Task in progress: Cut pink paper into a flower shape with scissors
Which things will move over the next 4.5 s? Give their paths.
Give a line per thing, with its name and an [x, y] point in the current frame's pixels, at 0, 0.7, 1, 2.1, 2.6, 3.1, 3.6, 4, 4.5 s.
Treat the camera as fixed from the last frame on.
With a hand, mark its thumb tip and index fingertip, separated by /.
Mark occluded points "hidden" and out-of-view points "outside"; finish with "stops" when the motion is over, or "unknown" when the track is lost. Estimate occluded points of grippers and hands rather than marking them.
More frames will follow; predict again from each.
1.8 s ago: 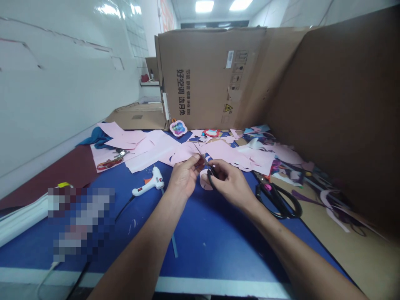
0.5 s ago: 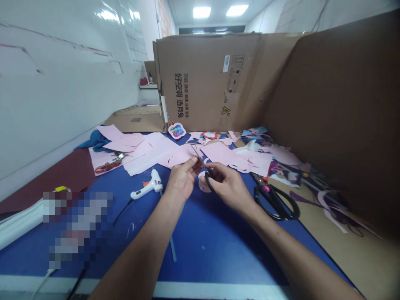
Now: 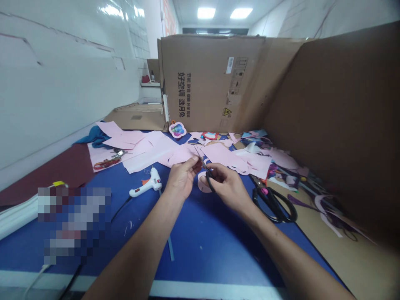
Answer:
creased pink paper flower: [189, 154] [184, 154] [183, 154] [184, 154] [182, 154] stops

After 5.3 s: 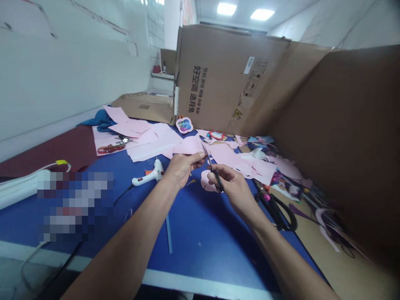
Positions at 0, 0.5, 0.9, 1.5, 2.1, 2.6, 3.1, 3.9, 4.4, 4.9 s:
small black-handled scissors: [211, 167] [210, 168] [195, 198] [204, 205] stops
creased pink paper flower: [190, 146] [188, 146] [173, 142] [206, 156] [208, 160] [211, 163] [212, 163] [219, 166] [220, 161] [220, 159]
left hand: [208, 154]/[204, 154] [204, 151]/[202, 152] [183, 143]/[182, 143] [219, 167]/[214, 166] [219, 169]/[214, 168] [207, 149]/[211, 154] [215, 154]/[212, 157] [217, 171]/[218, 164] [222, 169]/[219, 166] [219, 164]/[216, 162]
right hand: [207, 173]/[208, 169] [207, 179]/[208, 170] [206, 210]/[200, 201] [221, 166]/[220, 162] [224, 167]/[221, 166] [224, 168]/[220, 166] [215, 170]/[218, 165] [233, 161]/[232, 166] [234, 159]/[233, 163] [226, 164]/[227, 164]

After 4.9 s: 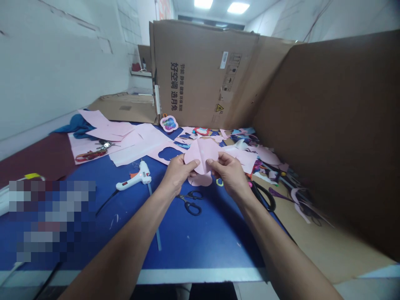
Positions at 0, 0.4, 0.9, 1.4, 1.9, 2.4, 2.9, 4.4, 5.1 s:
small black-handled scissors: [187, 200] [187, 200] [187, 200] [187, 200] [187, 200] [187, 200] [187, 200] [182, 198] [191, 170]
creased pink paper flower: [202, 155] [199, 158] [199, 163] [199, 176] [205, 177] [211, 177] [212, 174] [172, 140] [188, 139]
left hand: [202, 160]/[199, 158] [186, 148]/[196, 161] [199, 158]/[196, 157] [201, 159]/[199, 163] [201, 164]/[198, 166] [205, 167]/[202, 170] [203, 167]/[201, 169] [174, 148]/[174, 148] [189, 148]/[190, 149]
right hand: [207, 159]/[209, 159] [207, 163]/[205, 159] [211, 156]/[210, 150] [202, 166]/[204, 169] [204, 164]/[204, 163] [208, 162]/[209, 156] [210, 160]/[211, 154] [199, 205]/[189, 197] [196, 178]/[188, 171]

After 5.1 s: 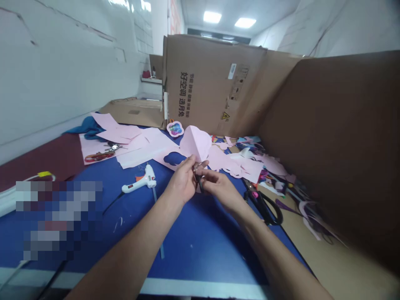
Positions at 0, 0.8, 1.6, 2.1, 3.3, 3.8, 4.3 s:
small black-handled scissors: [199, 177] [237, 156] stops
creased pink paper flower: [196, 145] [203, 151] [216, 156] [214, 156] [213, 158] stops
left hand: [196, 154]/[197, 155] [197, 159]/[196, 160] [213, 170]/[210, 170] [208, 163]/[203, 166] [213, 171]/[211, 168] [212, 170]/[210, 170] [212, 170]/[208, 168]
right hand: [202, 185]/[194, 176] [226, 159]/[231, 157] stops

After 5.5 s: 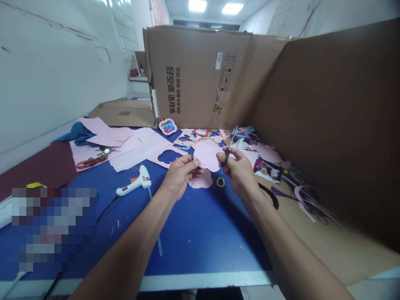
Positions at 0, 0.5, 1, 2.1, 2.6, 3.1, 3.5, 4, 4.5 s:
small black-handled scissors: [229, 149] [230, 144] [192, 172] stops
creased pink paper flower: [208, 155] [191, 144] [183, 139] [184, 143] stops
left hand: [202, 162]/[199, 163] [185, 152]/[180, 155] [179, 150]/[176, 153] [180, 150]/[175, 152] [177, 153]/[175, 153] [177, 151]/[174, 153] stops
right hand: [217, 153]/[224, 150] [221, 149]/[221, 146] [189, 183]/[189, 177] stops

